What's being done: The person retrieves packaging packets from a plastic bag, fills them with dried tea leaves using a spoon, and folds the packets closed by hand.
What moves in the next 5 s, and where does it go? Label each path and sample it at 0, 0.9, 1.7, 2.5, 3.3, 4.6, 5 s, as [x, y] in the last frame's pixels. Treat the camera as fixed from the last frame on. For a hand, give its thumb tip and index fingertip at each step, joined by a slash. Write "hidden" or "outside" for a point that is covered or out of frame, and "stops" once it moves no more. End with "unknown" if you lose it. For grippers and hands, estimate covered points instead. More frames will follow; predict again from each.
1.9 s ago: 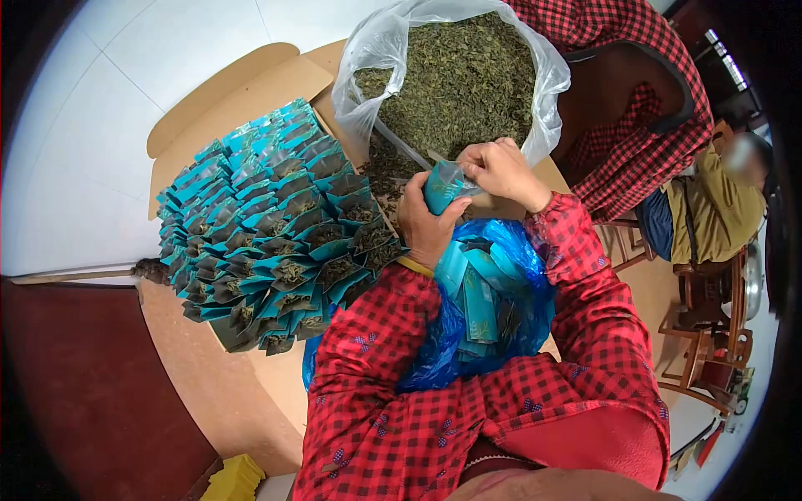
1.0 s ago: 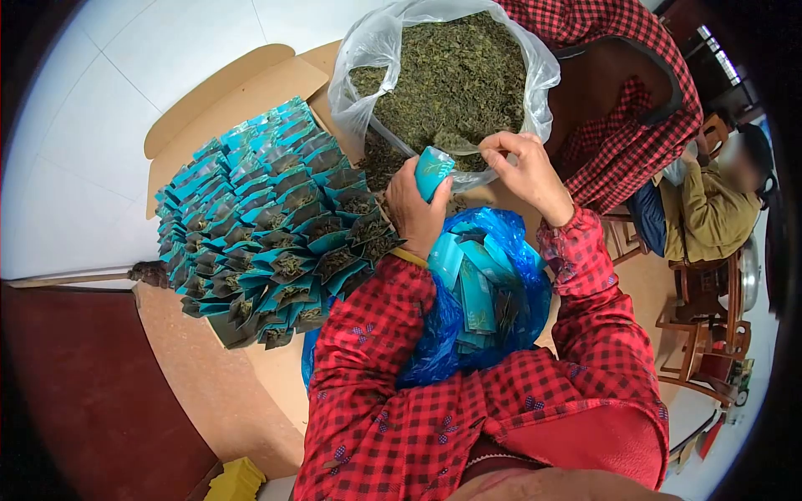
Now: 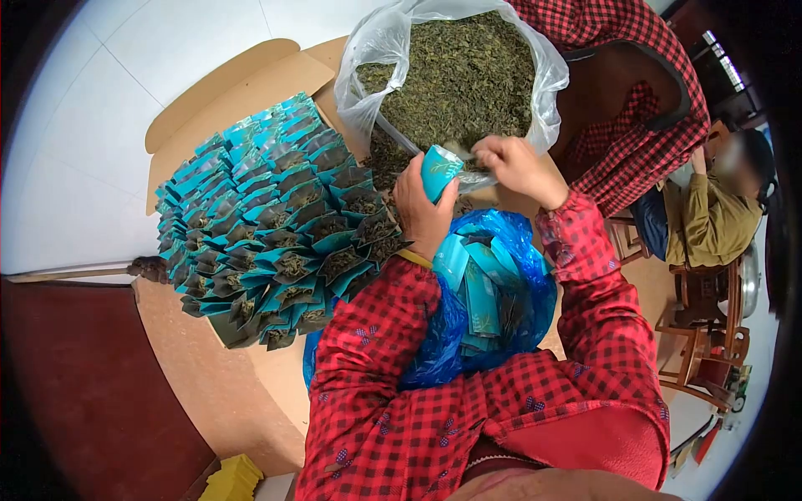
clear plastic spoon: [465, 153] [463, 150] [459, 122] [463, 165] [461, 149] [456, 155] [469, 142]
right hand: [484, 153]/[477, 150] [493, 158]/[484, 150] [476, 122]/[473, 121] [475, 153]/[472, 154] [490, 157]/[482, 149] [485, 182]/[466, 166] [489, 157]/[484, 150]

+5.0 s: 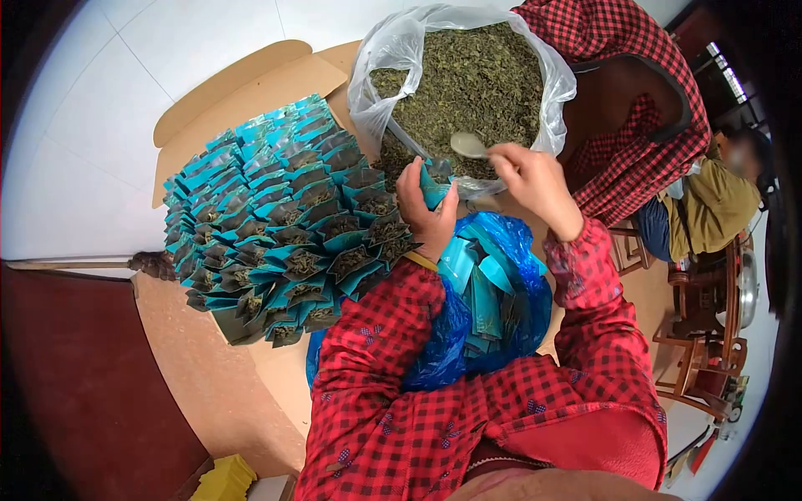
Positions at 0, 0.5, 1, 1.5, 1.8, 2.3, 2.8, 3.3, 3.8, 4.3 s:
clear plastic spoon: [477, 149] [467, 144] [460, 163] [457, 147] stops
teal tea packet: [436, 182] [436, 177] [438, 178] [439, 183] [439, 189] [469, 189] [455, 202] [496, 218] [351, 389] [202, 348]
left hand: [454, 185]/[420, 159] [453, 182]/[420, 160] [456, 184]/[421, 161] [458, 186]/[421, 160] [451, 195]/[424, 166] [474, 201]/[455, 169] [454, 215]/[433, 185] [486, 240]/[469, 203] [328, 409]/[322, 392] [192, 362]/[176, 350]
right hand: [498, 164]/[492, 157] [482, 140]/[479, 143] [492, 186]/[477, 172] [469, 190]/[466, 159] [447, 210]/[450, 180] [471, 201]/[480, 186] [461, 214]/[459, 190] [496, 233]/[491, 197] [367, 372]/[355, 356] [197, 334]/[206, 322]

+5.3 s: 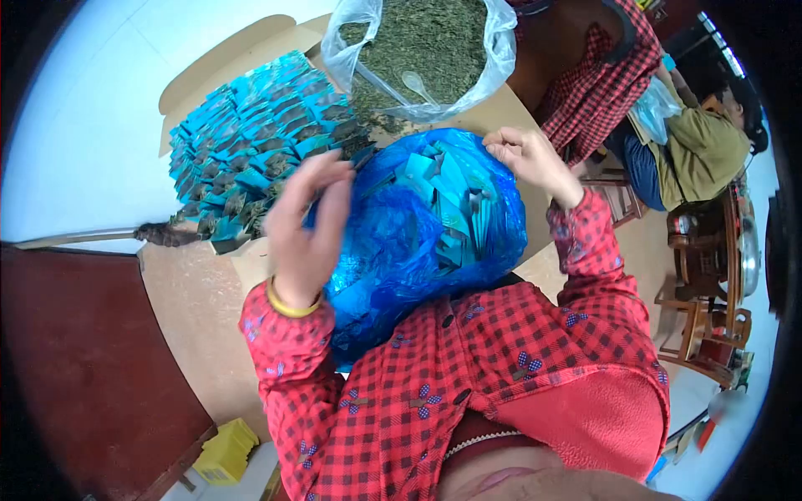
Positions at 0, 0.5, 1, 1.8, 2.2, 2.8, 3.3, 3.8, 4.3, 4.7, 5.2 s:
teal tea packet: hidden [463, 179] [442, 153] [462, 98] [453, 98] [438, 100] [433, 103] [418, 102] [398, 97] stops
left hand: [337, 187]/[327, 154] [448, 162]/[449, 140] [437, 160]/[415, 119] [465, 131]/[448, 81] [461, 124]/[438, 78] [446, 119]/[418, 74] [446, 118]/[413, 78] [438, 115]/[404, 80] [424, 101]/[377, 81] [421, 100]/[374, 81] [417, 103]/[374, 81]
right hand: [490, 157]/[485, 150] [492, 207]/[481, 185] [455, 186]/[454, 130] [480, 110]/[483, 89] [456, 107]/[465, 97] [438, 118]/[454, 111] [434, 118]/[447, 112] [428, 119]/[433, 110] [423, 95]/[423, 89] [422, 87]/[424, 88] [440, 75]/[439, 77]

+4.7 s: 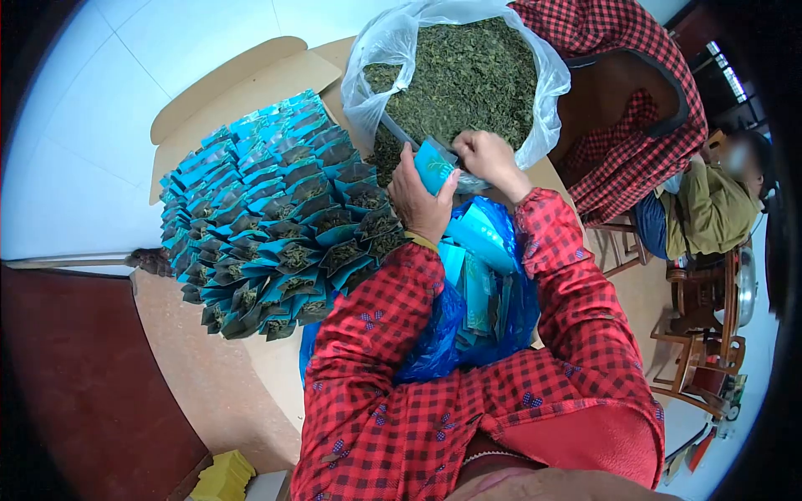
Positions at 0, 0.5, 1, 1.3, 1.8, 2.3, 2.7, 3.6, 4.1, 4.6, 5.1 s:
clear plastic spoon: [455, 152] [469, 144] [464, 153] [457, 149] [458, 142] [459, 136] [461, 147] [448, 124] [469, 146] [463, 140] [449, 124]
right hand: [456, 149]/[456, 148] [483, 144]/[480, 145] [485, 162]/[479, 156] [479, 161]/[471, 155] [463, 151]/[461, 152] [477, 139]/[477, 138] [484, 159]/[480, 152] [463, 127]/[460, 127] [496, 158]/[488, 152] [491, 154]/[482, 144] [465, 127]/[460, 128]

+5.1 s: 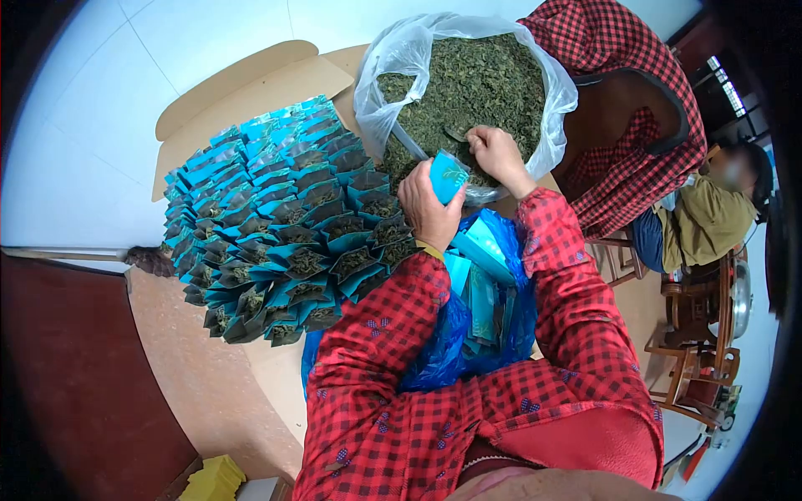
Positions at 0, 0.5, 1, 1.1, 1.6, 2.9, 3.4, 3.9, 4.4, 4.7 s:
clear plastic spoon: [457, 137] [477, 164] [474, 156] [484, 151] [458, 161] stops
teal tea packet: [449, 177] [446, 176] [447, 178] [445, 178] [441, 183] [447, 182] [447, 181] [448, 183] [521, 201] [509, 236]
left hand: [462, 187]/[429, 158] [461, 185]/[425, 154] [461, 185]/[424, 152] [461, 186]/[423, 153] [462, 187]/[415, 154] [463, 190]/[416, 153] [462, 191]/[417, 154] [462, 190]/[418, 152] [519, 210]/[502, 170] [498, 222]/[494, 198]
right hand: [473, 141]/[468, 141] [500, 167]/[495, 162] [500, 170]/[488, 163] [509, 171]/[499, 163] [458, 198]/[460, 183] [461, 200]/[465, 187] [463, 198]/[467, 185] [463, 195]/[468, 184] [533, 208]/[533, 180] [533, 251]/[548, 201]

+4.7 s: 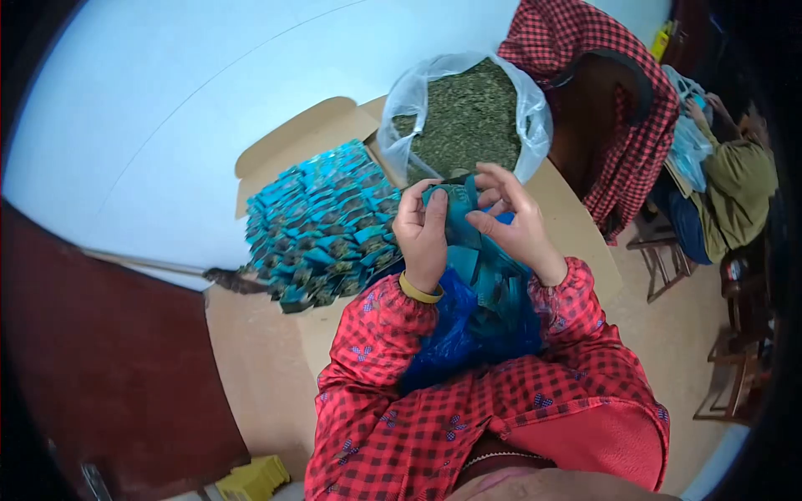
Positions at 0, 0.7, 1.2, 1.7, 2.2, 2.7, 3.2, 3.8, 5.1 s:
teal tea packet: [452, 204] [425, 287] [428, 262] [453, 243] [452, 254] [423, 263] [268, 307] [279, 293] hidden
left hand: [440, 195]/[438, 181] [450, 276]/[449, 244] [448, 254]/[448, 231] [455, 276]/[427, 256] [454, 279]/[435, 272] [409, 279]/[388, 259] [262, 312]/[255, 305] [275, 295]/[250, 293] [495, 238]/[490, 212]
right hand: [472, 212]/[479, 175] [457, 280]/[449, 268] [457, 270]/[451, 252] [466, 248]/[457, 213] [469, 263]/[466, 225] [433, 275]/[428, 243] [424, 276]/[416, 251] [443, 260]/[436, 243] [513, 238]/[515, 228]

